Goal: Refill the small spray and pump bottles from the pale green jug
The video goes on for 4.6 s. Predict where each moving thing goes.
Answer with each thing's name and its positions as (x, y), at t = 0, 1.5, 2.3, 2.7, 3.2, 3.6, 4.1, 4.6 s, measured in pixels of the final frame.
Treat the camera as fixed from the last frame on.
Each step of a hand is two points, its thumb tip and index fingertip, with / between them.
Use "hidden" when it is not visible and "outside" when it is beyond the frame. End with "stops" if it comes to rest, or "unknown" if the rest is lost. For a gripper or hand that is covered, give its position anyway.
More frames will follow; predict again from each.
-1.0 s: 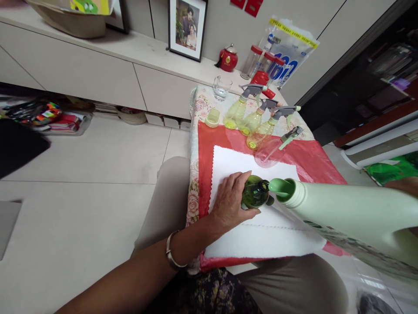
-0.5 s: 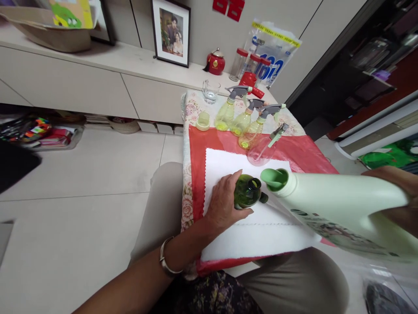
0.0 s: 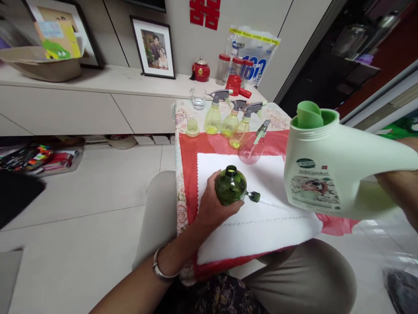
pale green jug: (330, 168) (274, 152) stops
round dark green bottle: (231, 186) (236, 191) (235, 192) (238, 195) stops
dark pump head with tube: (254, 197) (254, 197) (256, 199) (305, 197) (327, 163) (264, 171) (254, 181) (254, 181)
left hand: (241, 202)/(222, 172) (242, 209)/(228, 177) (244, 210)/(227, 175) (244, 215)/(232, 180) stops
right hand: (374, 160)/(372, 161) (286, 165)/(293, 151) (256, 203)/(254, 193) (301, 209)/(304, 192) (325, 170)/(338, 150) (262, 182)/(264, 167) (249, 191)/(248, 177) (248, 194)/(255, 169)

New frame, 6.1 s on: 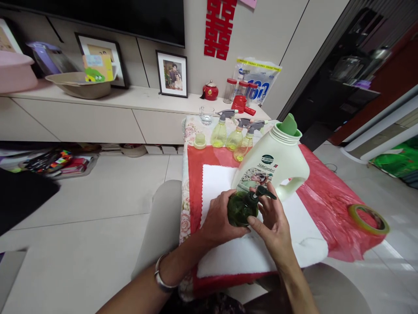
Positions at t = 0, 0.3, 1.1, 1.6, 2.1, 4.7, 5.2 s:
round dark green bottle: (241, 209) (241, 210) (243, 215) (262, 222) (342, 220) (299, 147) (302, 147)
dark pump head with tube: (257, 195) (258, 196) (262, 201) (286, 206) (404, 207) (309, 138) (314, 136)
left hand: (247, 229)/(237, 193) (246, 231)/(237, 193) (251, 238)/(238, 194) (248, 250)/(239, 193) (236, 235)/(239, 199) unknown
right hand: (250, 214)/(270, 183) (256, 206)/(274, 179) (237, 230)/(258, 191) (256, 237)/(281, 197) (340, 229)/(383, 202) (301, 148)/(306, 150) (309, 158)/(304, 159)

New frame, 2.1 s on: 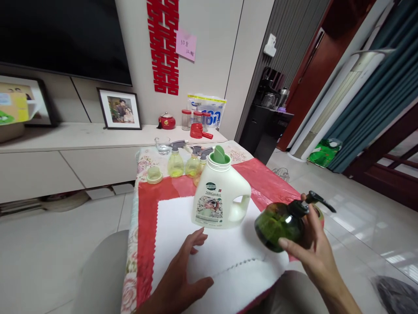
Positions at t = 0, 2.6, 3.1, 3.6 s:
round dark green bottle: (279, 227) (252, 161) stops
dark pump head with tube: (306, 204) (257, 153) stops
right hand: (280, 236)/(302, 199) (253, 161)/(258, 162) (257, 171)/(255, 172) (245, 205)/(240, 193)

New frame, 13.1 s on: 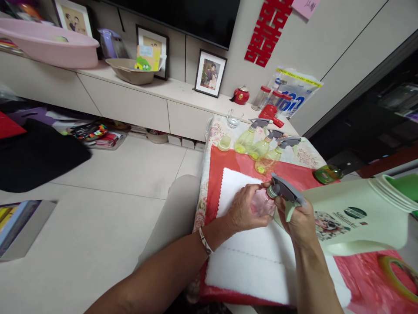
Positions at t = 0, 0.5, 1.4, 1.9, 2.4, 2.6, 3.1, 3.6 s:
clear pink spray bottle: (263, 202) (265, 205) (272, 208) (277, 220) (282, 233) (282, 234) (279, 231) (271, 210)
grey and green trigger spray head: (285, 193) (290, 191) (307, 180) (355, 141) (245, 179) (241, 182) (235, 184) (235, 184)
left hand: (271, 216)/(267, 186) (277, 222)/(269, 189) (277, 233)/(268, 193) (275, 251)/(278, 205) (273, 262)/(285, 215) (273, 263)/(285, 218) (273, 259)/(282, 214) (274, 236)/(271, 195)
right hand: (274, 200)/(274, 185) (277, 200)/(275, 188) (294, 186)/(293, 183) (325, 150)/(326, 144) (243, 172)/(244, 174) (239, 178)/(240, 178) (263, 168)/(263, 161) outside

